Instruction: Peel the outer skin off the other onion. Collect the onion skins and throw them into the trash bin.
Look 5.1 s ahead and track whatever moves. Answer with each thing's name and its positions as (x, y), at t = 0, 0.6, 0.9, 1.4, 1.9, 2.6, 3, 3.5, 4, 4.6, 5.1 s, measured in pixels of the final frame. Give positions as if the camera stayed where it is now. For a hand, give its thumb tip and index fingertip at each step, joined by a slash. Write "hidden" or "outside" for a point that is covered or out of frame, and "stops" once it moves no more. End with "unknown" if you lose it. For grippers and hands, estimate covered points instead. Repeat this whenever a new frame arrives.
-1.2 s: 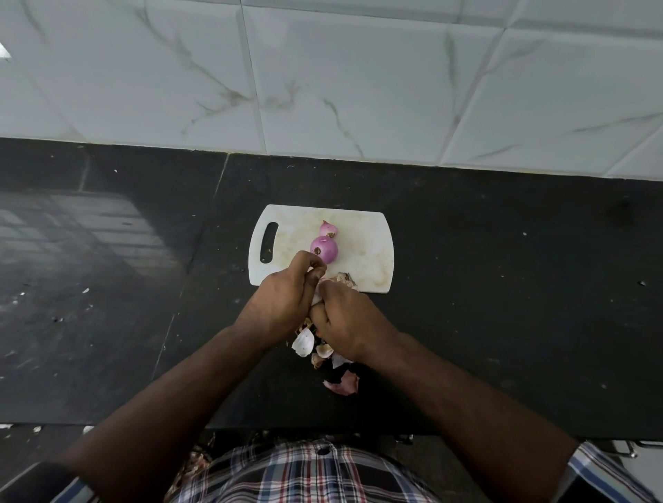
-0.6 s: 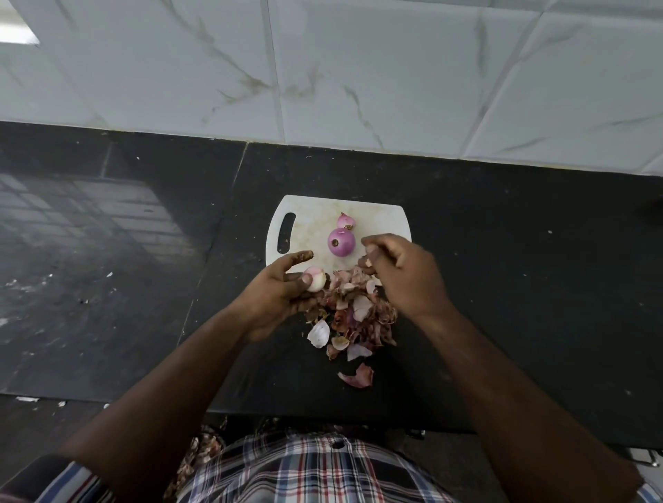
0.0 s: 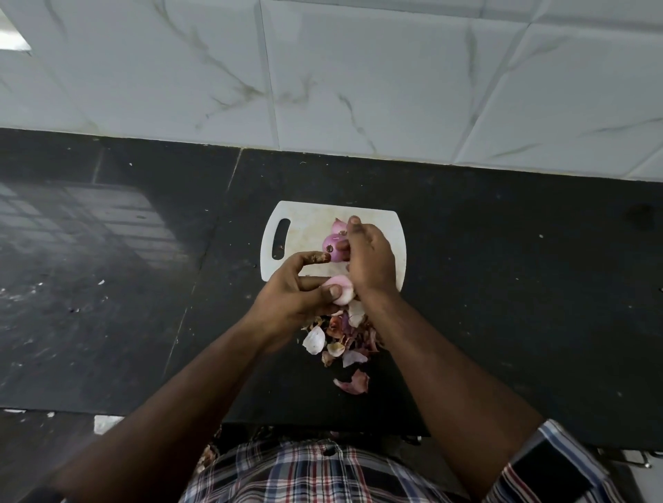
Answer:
small pale pink onion: (340, 289) (329, 279) (299, 257) (316, 232) (320, 238) (323, 242) stops
large purple onion: (335, 247) (335, 247) (335, 247) (335, 247) (338, 248) (340, 250) (355, 237) stops
small pink pointed onion: (339, 227) (339, 227) (339, 227) (339, 227) (356, 220) (368, 232) (374, 239) stops
bunch of onion skins: (344, 336) (344, 336) (344, 336) (344, 336) (344, 336) (344, 336) (343, 323) (353, 338) (356, 346) (341, 340) (337, 327)
left hand: (340, 292)/(331, 262) (319, 276)/(307, 259) (289, 246)/(279, 234) (315, 234)/(312, 219) (336, 239)/(321, 219) (330, 254)/(326, 228) (307, 285)/(309, 275) (306, 291)/(305, 270) (327, 295)/(329, 271) (326, 381)/(322, 302) (329, 361)/(328, 304)
right hand: (355, 217)/(340, 235) (380, 234)/(376, 237) (370, 261)/(366, 254) (354, 224)/(359, 228) (352, 221)/(362, 214) (358, 248)/(355, 246) (352, 277)/(350, 272) (375, 278)/(372, 266) (351, 317)/(360, 287) (346, 398)/(363, 309) (337, 360)/(340, 305)

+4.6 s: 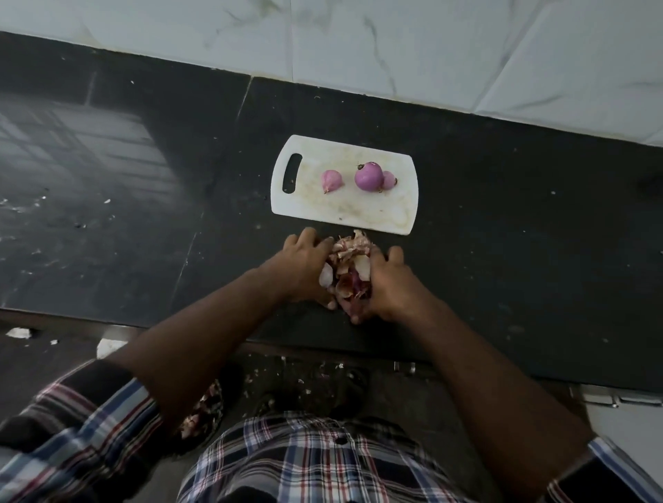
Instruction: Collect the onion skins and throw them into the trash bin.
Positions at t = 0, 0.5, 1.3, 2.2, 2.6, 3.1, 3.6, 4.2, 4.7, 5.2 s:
bunch of onion skins: (349, 273) (346, 261) (329, 253) (253, 265) (267, 275) (256, 304) (274, 390) (271, 379) (266, 375) (158, 441)
left hand: (332, 309)/(331, 237) (336, 292)/(337, 240) (317, 251)/(332, 254) (269, 246)/(287, 247) (269, 250)/(289, 242) (244, 286)/(270, 269) (273, 370)/(298, 347) (280, 353)/(292, 343) (260, 354)/(280, 352) (172, 415)/(172, 425)
right hand: (351, 325)/(372, 246) (344, 291)/(350, 242) (307, 277)/(318, 245) (245, 279)/(269, 233) (271, 282)/(278, 227) (315, 259)/(315, 238) (298, 282)/(282, 271) (258, 339)/(235, 335) (251, 305)/(240, 290) (139, 431)/(140, 419)

